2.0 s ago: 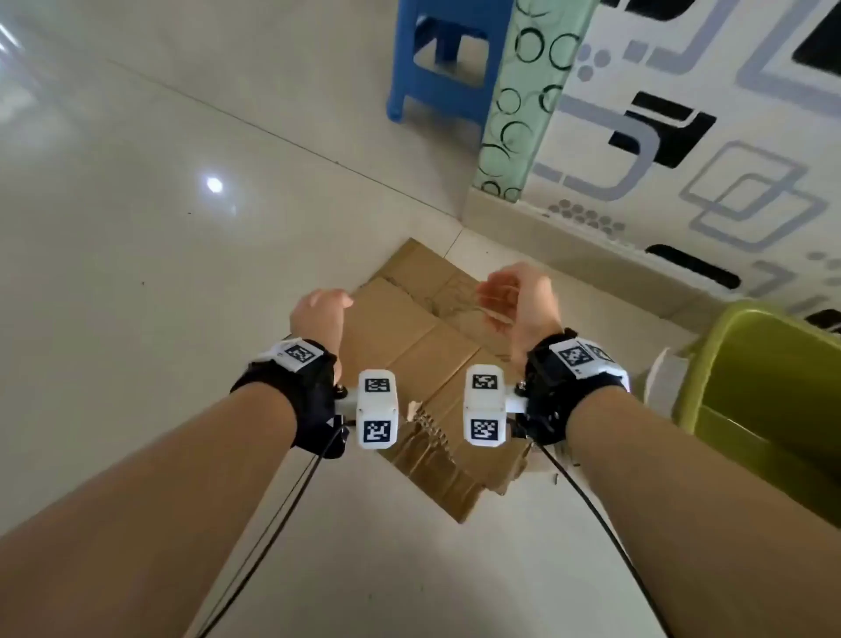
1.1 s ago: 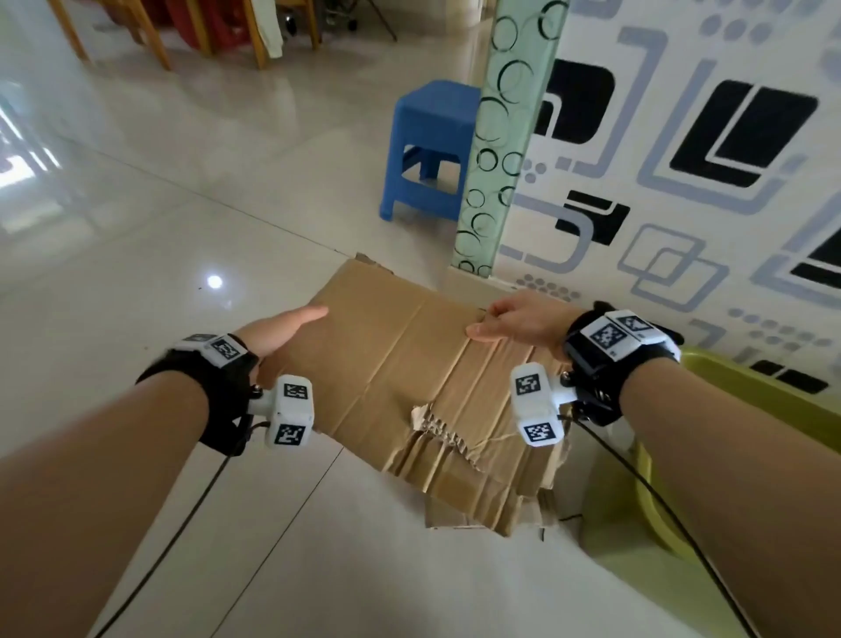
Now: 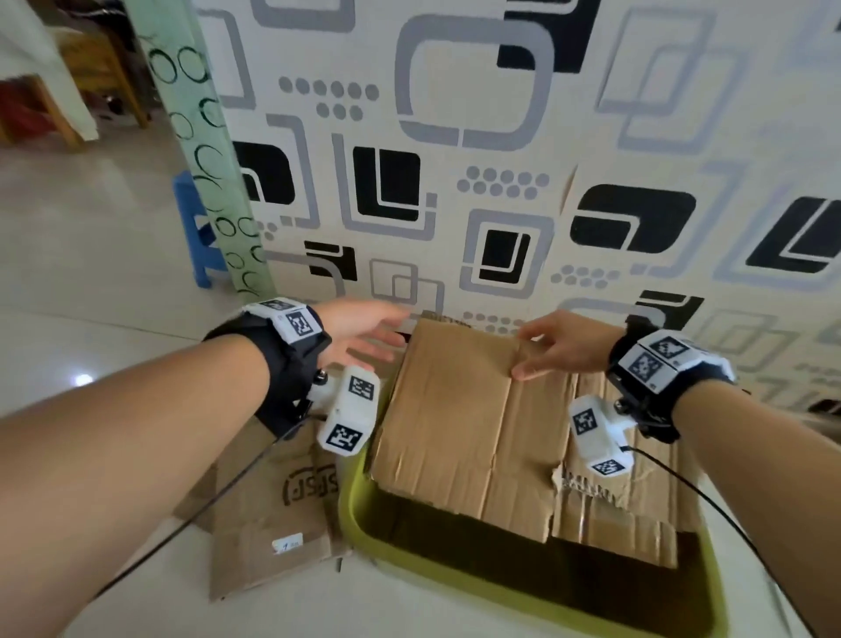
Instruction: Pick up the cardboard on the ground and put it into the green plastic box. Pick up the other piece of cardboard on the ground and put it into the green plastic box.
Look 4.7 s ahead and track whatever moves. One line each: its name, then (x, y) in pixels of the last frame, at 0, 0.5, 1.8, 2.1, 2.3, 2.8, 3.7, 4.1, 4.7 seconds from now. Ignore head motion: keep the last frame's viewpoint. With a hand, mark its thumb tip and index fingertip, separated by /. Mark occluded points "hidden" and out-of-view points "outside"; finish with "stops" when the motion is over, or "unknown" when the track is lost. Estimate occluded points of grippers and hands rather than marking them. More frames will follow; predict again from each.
torn brown cardboard sheet: (526, 441) (514, 490) (504, 534) (499, 534) (499, 536) (492, 499) stops
cardboard with SF logo: (279, 500) (279, 500) (279, 500) (279, 500) (279, 500) (279, 500) (279, 500) (234, 465) (153, 370)
left hand: (411, 316)/(404, 329) (449, 359)/(451, 356) (478, 449)/(470, 459) (480, 457)/(473, 465) (484, 457)/(473, 465) (464, 336)/(468, 352) (243, 432)/(235, 444) (237, 454)/(230, 453) (184, 362)/(196, 358)
right hand: (508, 376)/(512, 343) (492, 428)/(498, 403) (562, 545)/(576, 520) (563, 560)/(568, 521) (563, 563)/(574, 533) (509, 469)/(525, 468) unknown

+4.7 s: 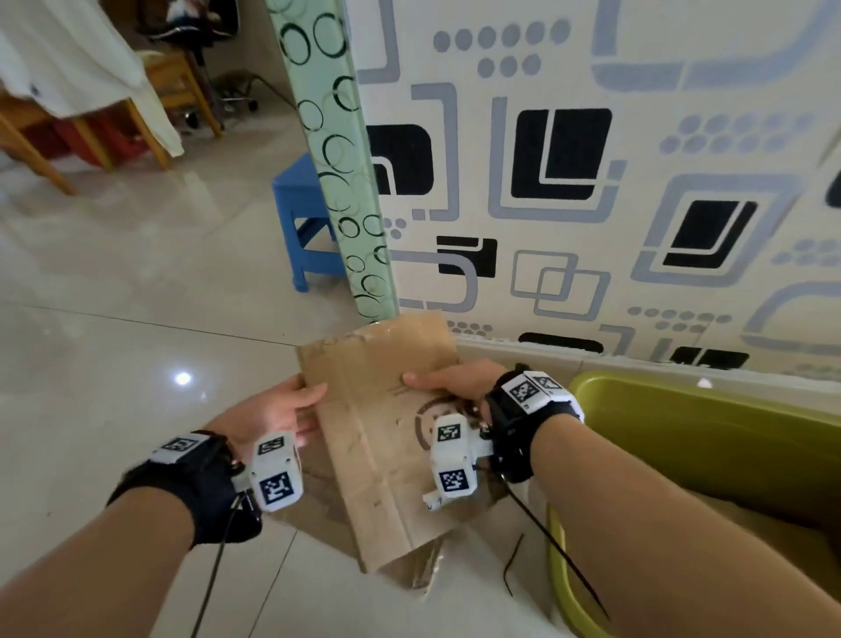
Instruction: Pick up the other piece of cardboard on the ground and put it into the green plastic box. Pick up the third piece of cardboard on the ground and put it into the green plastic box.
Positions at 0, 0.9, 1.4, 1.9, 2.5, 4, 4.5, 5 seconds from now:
cardboard with SF logo: (394, 434) outside (748, 577) (727, 572) (711, 576) hidden (710, 556) (710, 556)
cardboard with line drawing: (328, 513) (328, 513) (328, 513) (328, 513) (328, 513) (328, 513) (328, 513) (347, 401)
left hand: (342, 388)/(341, 378) (708, 375)/(706, 373) (692, 459)/(688, 437) (677, 519)/(659, 522) (661, 519)/(644, 529) (273, 423)/(274, 428) (296, 461)/(279, 472) (254, 380)/(258, 416)
right hand: (397, 385)/(426, 393) (780, 511)/(779, 479) (705, 531)/(691, 497) (786, 602)/(793, 575) (785, 620)/(802, 592) (423, 369)/(428, 368) (451, 449)/(457, 432) (445, 317)/(446, 318)

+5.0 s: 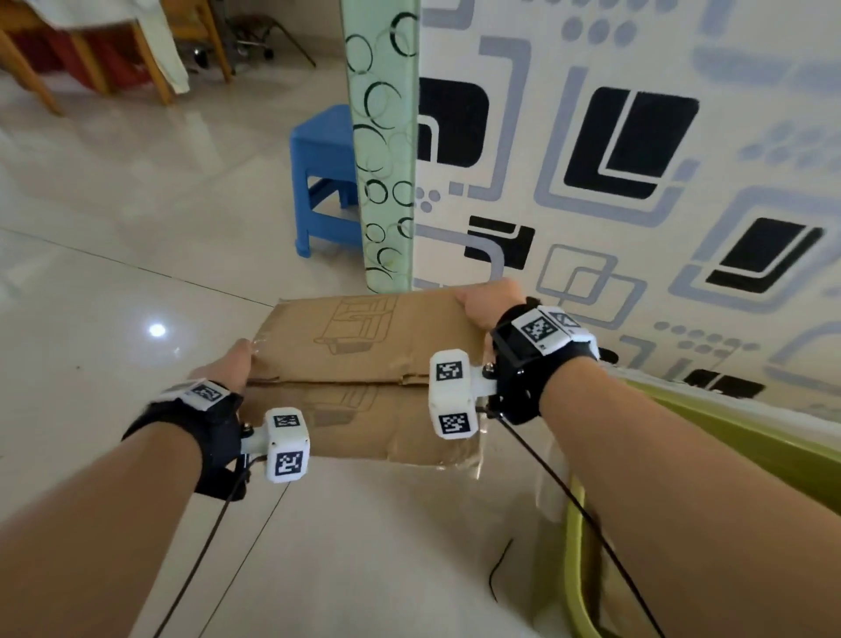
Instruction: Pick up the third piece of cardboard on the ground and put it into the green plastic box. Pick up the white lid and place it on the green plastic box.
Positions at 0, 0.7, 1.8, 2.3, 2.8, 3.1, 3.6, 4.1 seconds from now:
cardboard with line drawing: (368, 379) (819, 501) (764, 619) (701, 613) (683, 615) (677, 595) stops
left hand: (252, 341)/(251, 381) (657, 375)/(638, 383) (687, 447)/(669, 455) (639, 549)/(646, 485) (655, 567)/(637, 493) (687, 513)/(659, 485) (752, 339)/(759, 337) (798, 449)/(777, 429)
right hand: (468, 303)/(466, 305) outside outside outside/(815, 621) outside/(786, 602) (812, 637)/(815, 617) outside outside

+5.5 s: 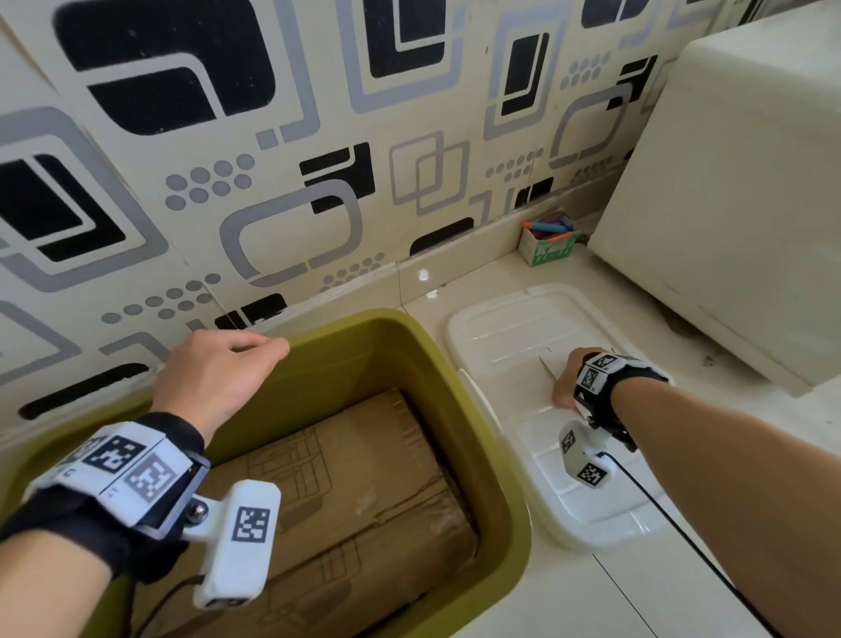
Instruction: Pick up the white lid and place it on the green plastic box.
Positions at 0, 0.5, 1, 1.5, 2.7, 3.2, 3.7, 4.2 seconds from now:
white plastic lid: (559, 401) (562, 406) (543, 321) (326, 444) (182, 607) (234, 559) (170, 631) (171, 636)
left hand: (284, 337)/(279, 338) (283, 330)/(279, 354) (275, 321)/(273, 344) outside (6, 523)/(7, 531) outside outside/(15, 596) outside/(22, 593)
right hand: (571, 401)/(574, 395) (579, 401)/(584, 390) (546, 291)/(549, 282) (417, 341)/(428, 310) (259, 535)/(248, 488) (297, 452)/(307, 428) (402, 393)/(467, 389) (402, 388)/(457, 376)

